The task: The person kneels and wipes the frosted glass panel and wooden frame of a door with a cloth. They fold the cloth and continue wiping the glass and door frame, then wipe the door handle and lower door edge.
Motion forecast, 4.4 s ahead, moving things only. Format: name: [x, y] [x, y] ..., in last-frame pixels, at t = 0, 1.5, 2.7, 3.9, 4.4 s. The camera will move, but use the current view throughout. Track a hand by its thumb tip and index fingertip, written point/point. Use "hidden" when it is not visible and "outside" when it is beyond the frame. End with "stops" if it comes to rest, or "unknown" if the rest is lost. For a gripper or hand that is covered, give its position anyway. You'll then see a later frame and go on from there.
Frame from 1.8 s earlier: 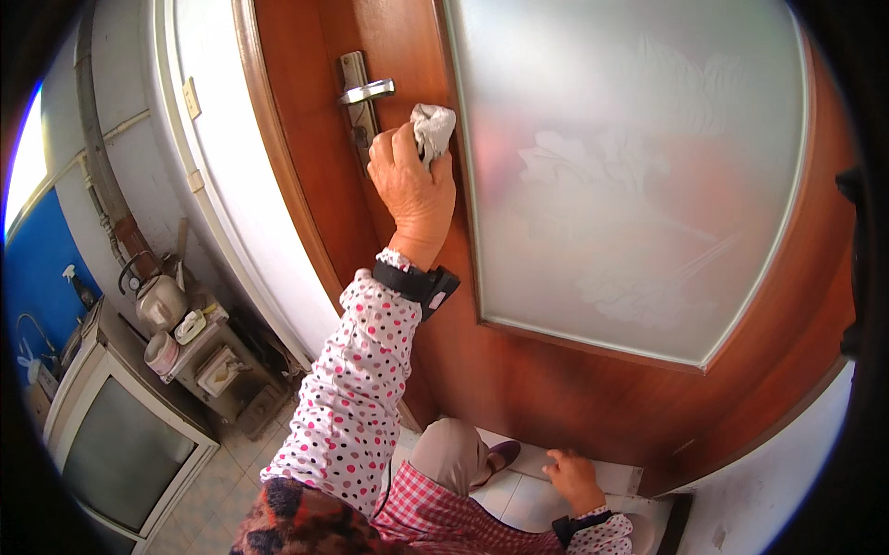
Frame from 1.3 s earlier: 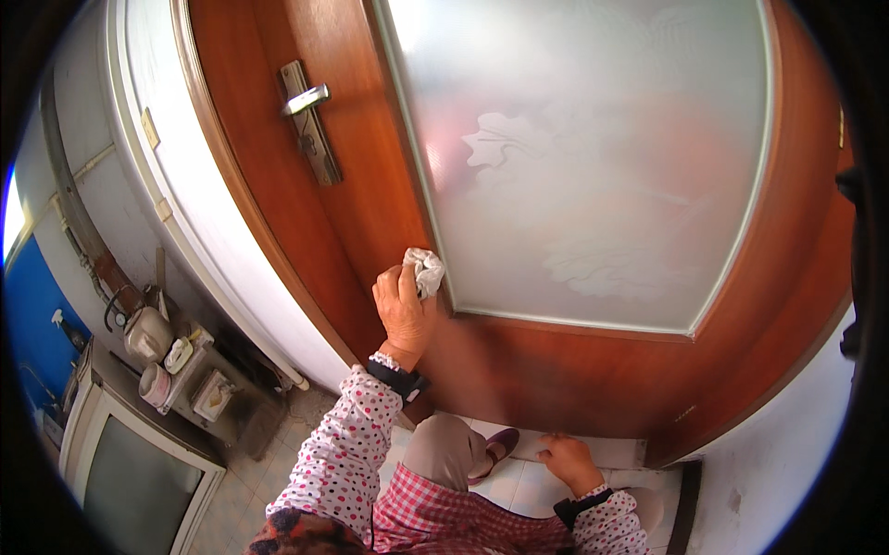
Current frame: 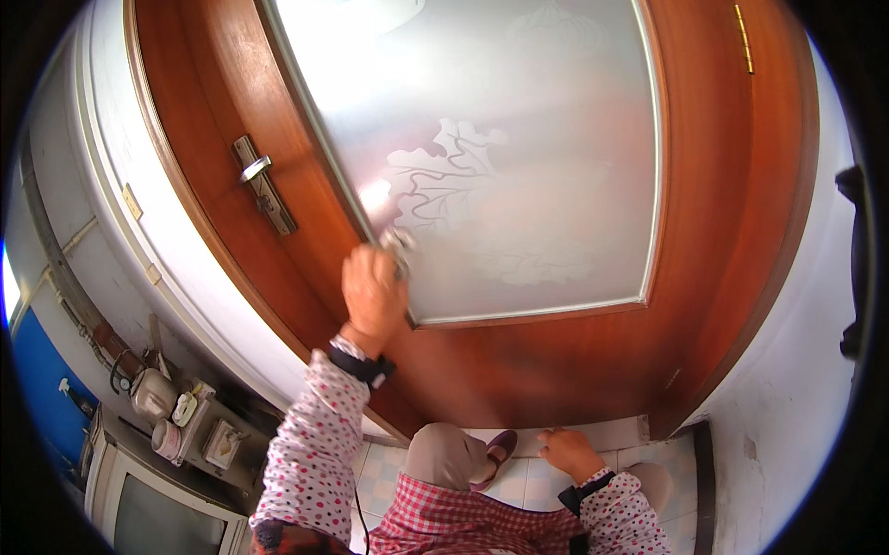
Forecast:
crumpled white cloth: [396, 250] [406, 301] [493, 261] [606, 91] outside
left hand: [394, 275]/[393, 250] [411, 314]/[399, 307] [486, 272]/[484, 263] [584, 99]/[582, 86] outside
right hand: [539, 451]/[542, 441] [536, 467]/[540, 453] [511, 422]/[515, 409] [530, 389]/[532, 384] [522, 384]/[526, 379]

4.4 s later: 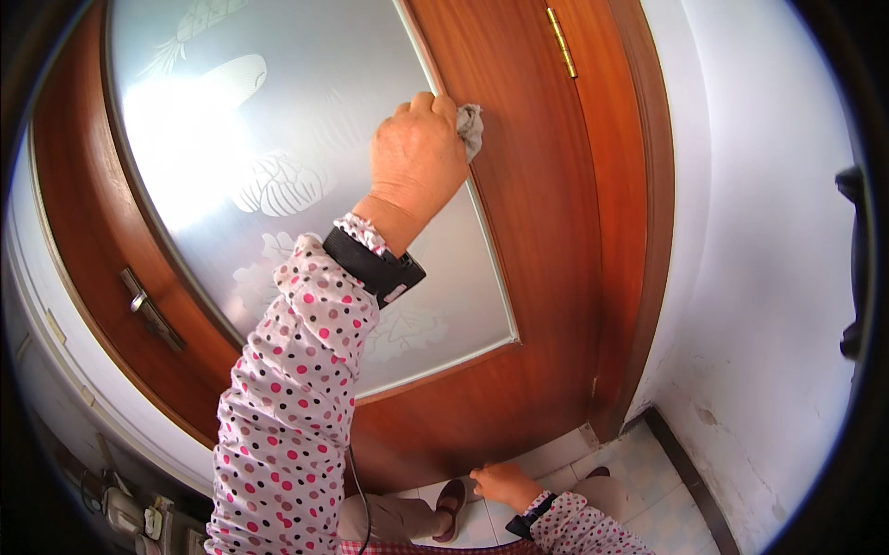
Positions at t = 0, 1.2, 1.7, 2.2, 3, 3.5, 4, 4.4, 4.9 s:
crumpled white cloth: [467, 130] [407, 60] [192, 120] [232, 111] [448, 84] [191, 149] [305, 124] [456, 146] [288, 154]
left hand: [446, 136]/[440, 121] [380, 61]/[391, 51] [192, 136]/[182, 125] [232, 129]/[218, 119] [414, 96]/[423, 83] [192, 175]/[180, 157] [299, 149]/[294, 134] [454, 172]/[456, 160] [272, 180]/[273, 155]
right hand: [476, 486]/[478, 481] [473, 502]/[472, 489] [484, 499]/[483, 487] [473, 506]/[469, 495] [452, 509]/[450, 497] [467, 509]/[464, 498] [459, 509]/[455, 498] [467, 509]/[463, 496] [473, 513]/[472, 501]

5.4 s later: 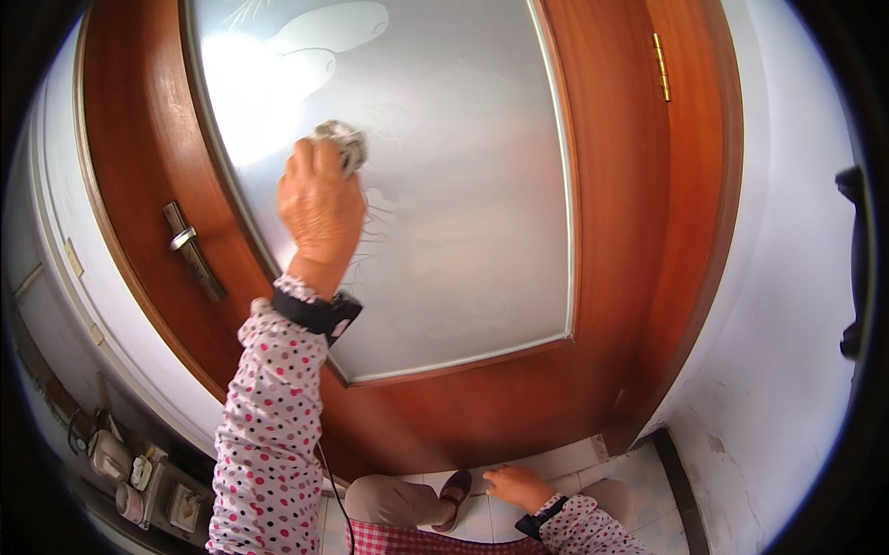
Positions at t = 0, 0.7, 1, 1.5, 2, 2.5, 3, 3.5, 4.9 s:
crumpled white cloth: [342, 144] [510, 160] [300, 168] [473, 154] [508, 173] [275, 217] [517, 172] [459, 178] [418, 175]
left hand: [338, 175]/[332, 157] [527, 188]/[531, 180] [297, 191]/[292, 170] [460, 176]/[460, 163] [523, 195]/[531, 182] [284, 235]/[269, 219] [513, 193]/[513, 183] [441, 198]/[446, 187] [402, 196]/[405, 179]

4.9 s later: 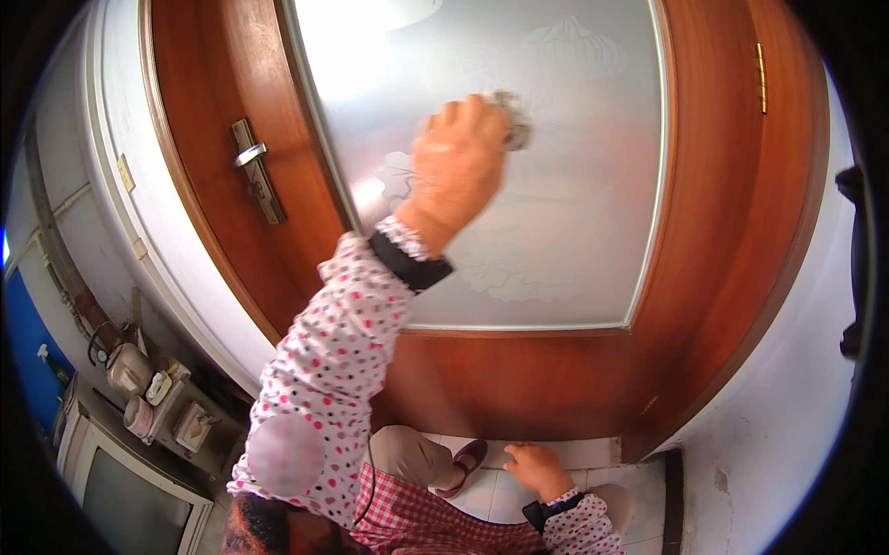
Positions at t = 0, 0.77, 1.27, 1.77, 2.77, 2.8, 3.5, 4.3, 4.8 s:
crumpled white cloth: [507, 121] [459, 156] [650, 192] [452, 175] [623, 195] [638, 204] [425, 203] [515, 203] [655, 223]
left hand: [486, 139]/[493, 122] [461, 179]/[457, 158] [645, 209]/[650, 201] [449, 196]/[446, 169] [608, 218]/[613, 208] [622, 221]/[626, 211] [422, 224]/[414, 198] [521, 225]/[512, 212] [644, 240]/[648, 232]

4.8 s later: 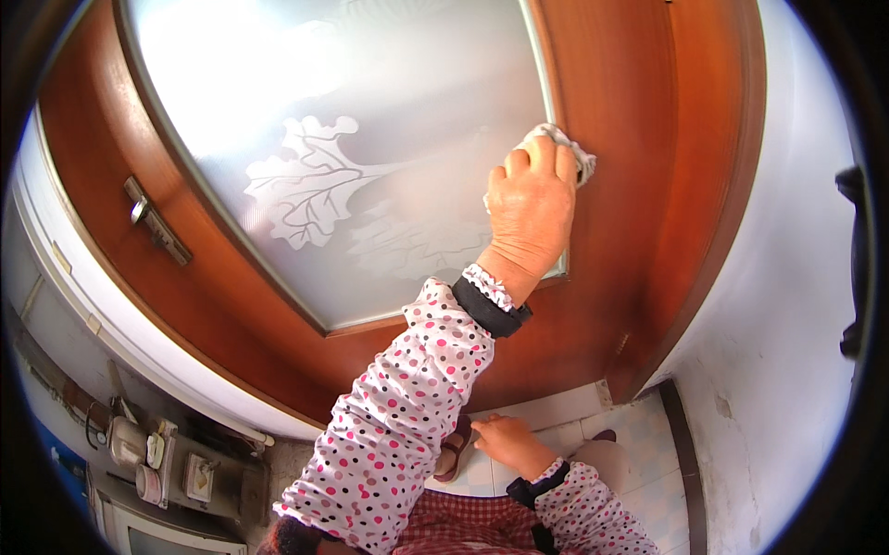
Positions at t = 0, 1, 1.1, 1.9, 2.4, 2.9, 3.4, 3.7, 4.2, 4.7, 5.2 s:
crumpled white cloth: [561, 153] [328, 230] [371, 212] [473, 188] [281, 267] [391, 225] [571, 196] [443, 218] [286, 275] [459, 214] [557, 217]
left hand: [553, 174]/[554, 164] [341, 248]/[325, 240] [381, 229]/[366, 219] [468, 214]/[458, 194] [290, 284]/[273, 271] [403, 239]/[388, 230] [563, 212]/[563, 202] [437, 243]/[430, 221] [300, 286]/[282, 282] [468, 232]/[458, 228] [545, 238]/[543, 225]

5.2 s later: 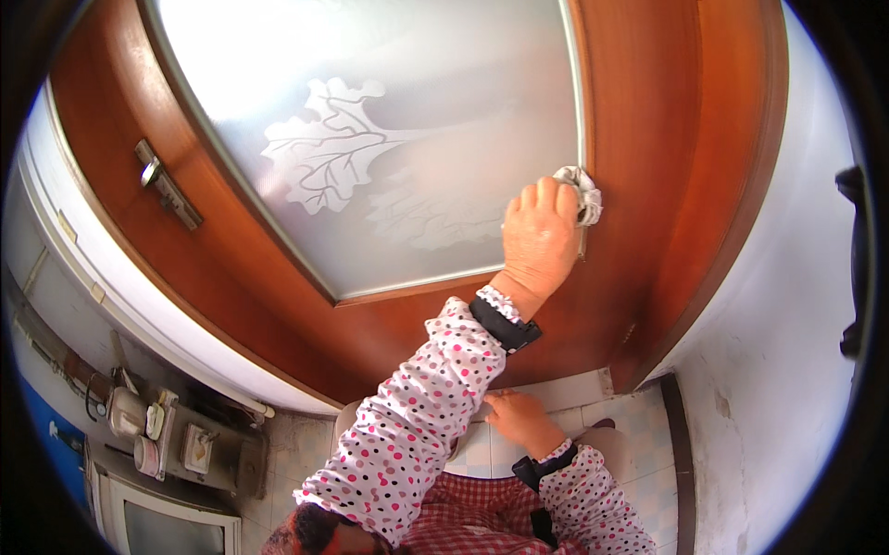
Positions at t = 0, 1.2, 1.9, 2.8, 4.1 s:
crumpled white cloth: [578, 194] [407, 214] [584, 196] [309, 253] [584, 208]
left hand: [565, 215]/[564, 201] [418, 231]/[402, 220] [578, 219]/[576, 204] [318, 265]/[299, 259] [573, 231]/[571, 213]

